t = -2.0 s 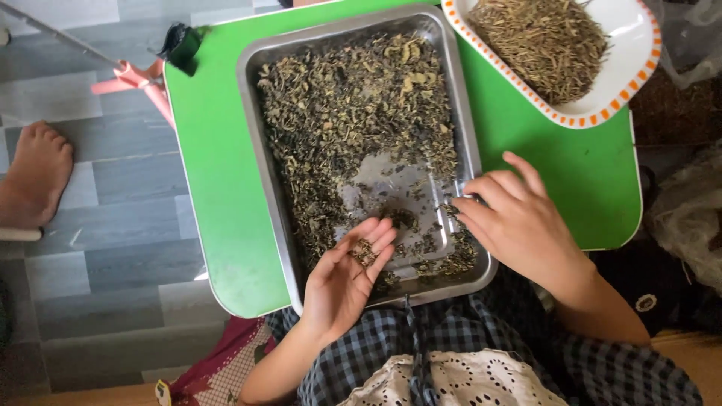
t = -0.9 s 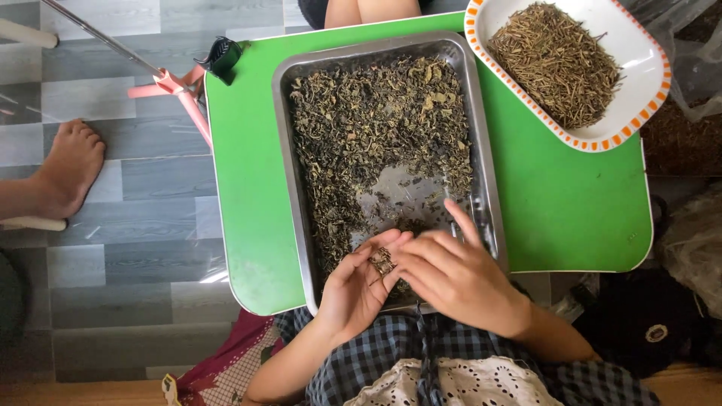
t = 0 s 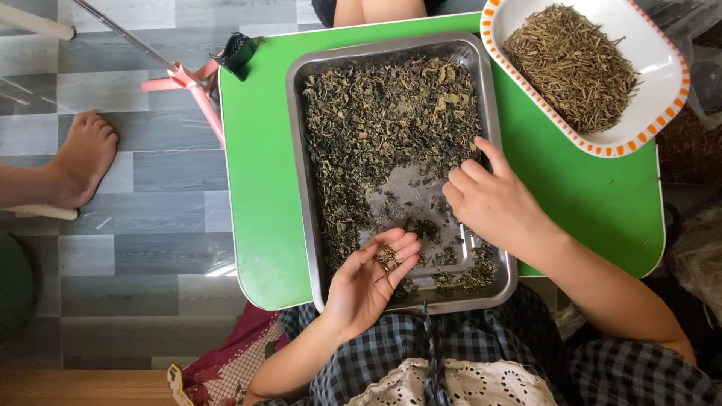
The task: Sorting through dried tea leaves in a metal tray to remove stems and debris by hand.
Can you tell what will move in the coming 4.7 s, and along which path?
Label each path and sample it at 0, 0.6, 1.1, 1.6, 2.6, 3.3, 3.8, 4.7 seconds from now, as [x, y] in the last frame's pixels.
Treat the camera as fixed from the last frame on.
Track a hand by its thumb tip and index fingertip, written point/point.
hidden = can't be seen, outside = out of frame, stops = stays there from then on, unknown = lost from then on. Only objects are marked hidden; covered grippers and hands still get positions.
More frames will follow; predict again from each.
left hand: [377, 248]/[401, 232] [374, 248]/[401, 232] [375, 246]/[402, 232] [377, 248]/[401, 232] [374, 246]/[397, 234] [377, 248]/[396, 240] [377, 249]/[394, 245] [376, 250]/[396, 234]
right hand: [462, 186]/[464, 200] [481, 200]/[486, 195] [481, 199]/[478, 205] [410, 252]/[405, 248] [492, 214]/[481, 211] [459, 216]/[462, 215] [462, 211]/[461, 220] [437, 224]/[435, 222]

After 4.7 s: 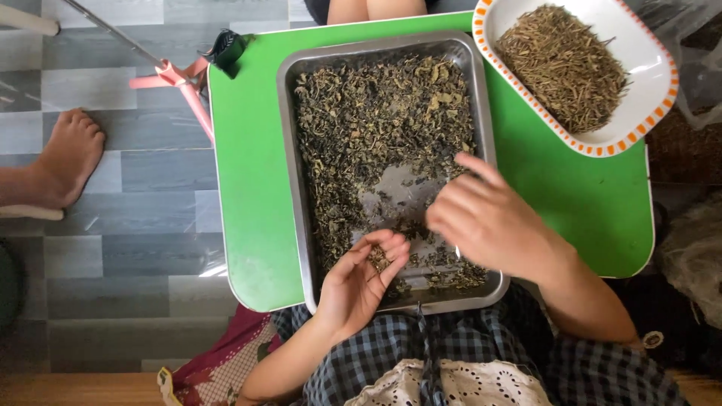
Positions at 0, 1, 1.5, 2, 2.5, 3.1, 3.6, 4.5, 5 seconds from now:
small bunch of tea stems: [378, 258] [365, 253] [361, 251] [362, 253] [363, 253] [365, 253] [358, 252] [361, 252] [366, 254]
left hand: [369, 251]/[389, 235] [354, 247]/[377, 222] [348, 244]/[369, 221] [348, 245]/[368, 223] [349, 246]/[371, 225] [351, 245]/[374, 223] [345, 244]/[365, 224] [348, 245]/[367, 226] [352, 246]/[372, 227]
right hand: [430, 225]/[429, 223] [415, 222]/[404, 219] [416, 215]/[407, 216] [415, 217]/[407, 215] [402, 221]/[400, 216] [443, 250]/[420, 241] [435, 201]/[427, 191] [414, 203]/[410, 205] [419, 202]/[423, 201]

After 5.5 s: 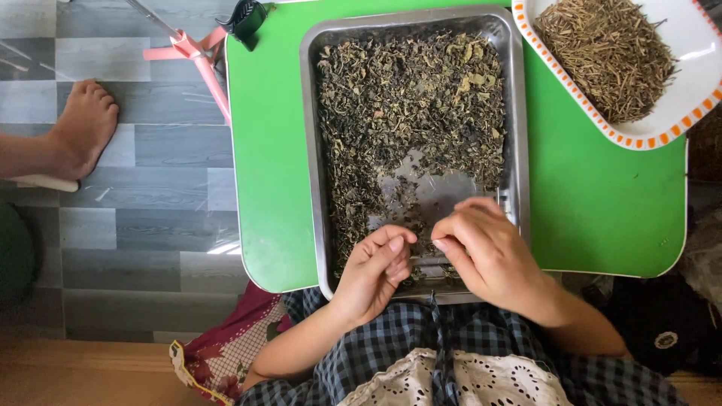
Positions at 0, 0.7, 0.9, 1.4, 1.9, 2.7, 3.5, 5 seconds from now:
small bunch of tea stems: hidden hidden hidden hidden [390, 246] [352, 234] [361, 236] [361, 236]
single thin tea stem: hidden [425, 263] [426, 264] [429, 266] [411, 268] hidden hidden hidden
left hand: [399, 241]/[414, 238] [424, 268]/[422, 261] [422, 268]/[420, 262] [420, 264]/[417, 261] [380, 226]/[412, 219] [332, 219]/[355, 209] [346, 219]/[366, 216] [351, 224]/[367, 222]
right hand: [436, 243]/[435, 238] [435, 259]/[430, 274] [435, 262]/[429, 274] [439, 265]/[433, 272] [419, 269]/[415, 264] [461, 230]/[449, 225] [424, 239]/[417, 240] [443, 223]/[428, 222]

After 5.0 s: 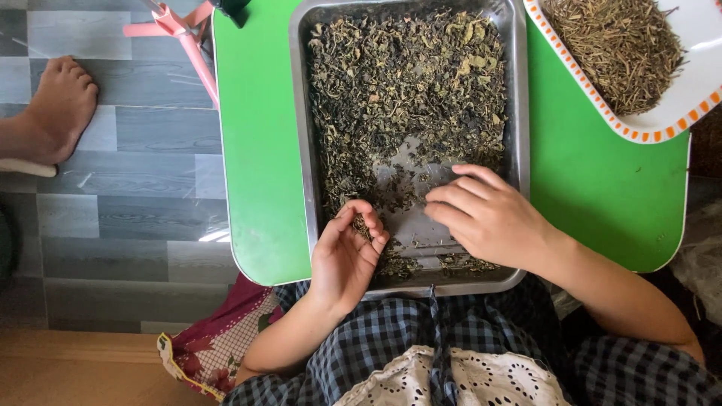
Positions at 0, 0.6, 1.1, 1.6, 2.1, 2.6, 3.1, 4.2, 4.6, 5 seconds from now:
small bunch of tea stems: [360, 226] [361, 225] [364, 227] [364, 227] [366, 229] [382, 232] [377, 231] [372, 227] [381, 231] [381, 228]
left hand: [349, 213]/[366, 211] [352, 213]/[367, 211] [356, 214]/[370, 212] [356, 213]/[370, 212] [362, 214]/[372, 212] [369, 219]/[393, 204] [363, 215]/[392, 200] [357, 215]/[377, 202] [367, 218]/[390, 201] [369, 214]/[392, 205]
right hand: [445, 214]/[429, 212] [459, 233]/[439, 228] [437, 222]/[439, 226] [435, 232]/[436, 224] [431, 221]/[424, 219] [412, 233]/[418, 235] [432, 225]/[431, 222] [424, 212]/[424, 210] [400, 225]/[399, 224] [505, 276]/[496, 273]

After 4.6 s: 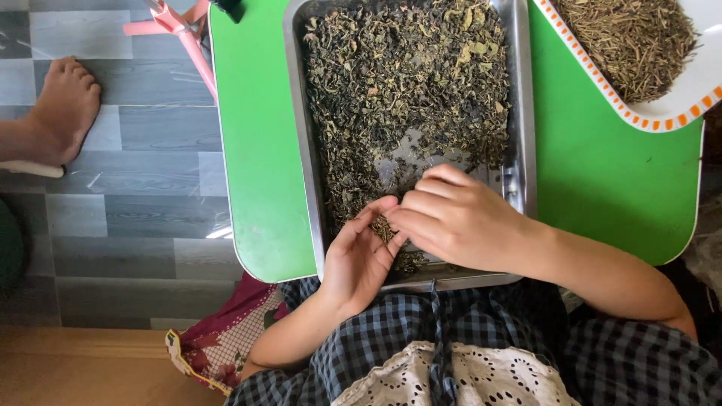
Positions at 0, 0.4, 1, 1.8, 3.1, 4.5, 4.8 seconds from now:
right hand: [400, 223]/[399, 222] [509, 272]/[500, 269] [472, 224]/[471, 221] [414, 212]/[414, 211] [421, 192]/[427, 195] [444, 213]/[441, 211] [453, 227]/[444, 220]

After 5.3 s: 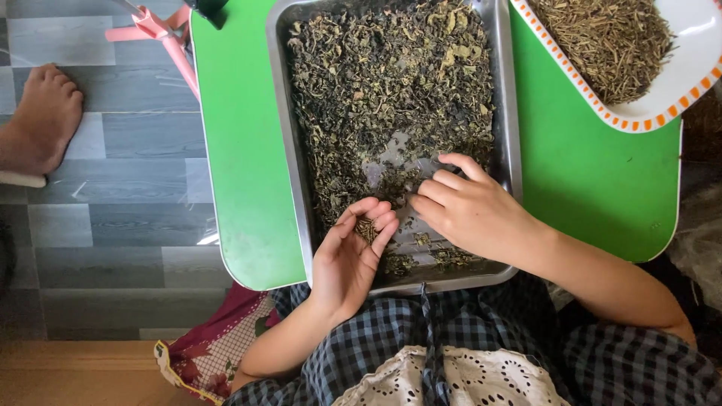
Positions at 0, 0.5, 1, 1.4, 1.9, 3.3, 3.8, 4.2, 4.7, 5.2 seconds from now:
right hand: [419, 209]/[421, 204] [419, 205]/[420, 203] [421, 212]/[416, 209] [418, 196]/[421, 189] [423, 206]/[416, 203] [424, 200]/[418, 193] [409, 227]/[405, 226] [400, 219]/[404, 217] [443, 253]/[432, 254] [443, 219]/[430, 210]

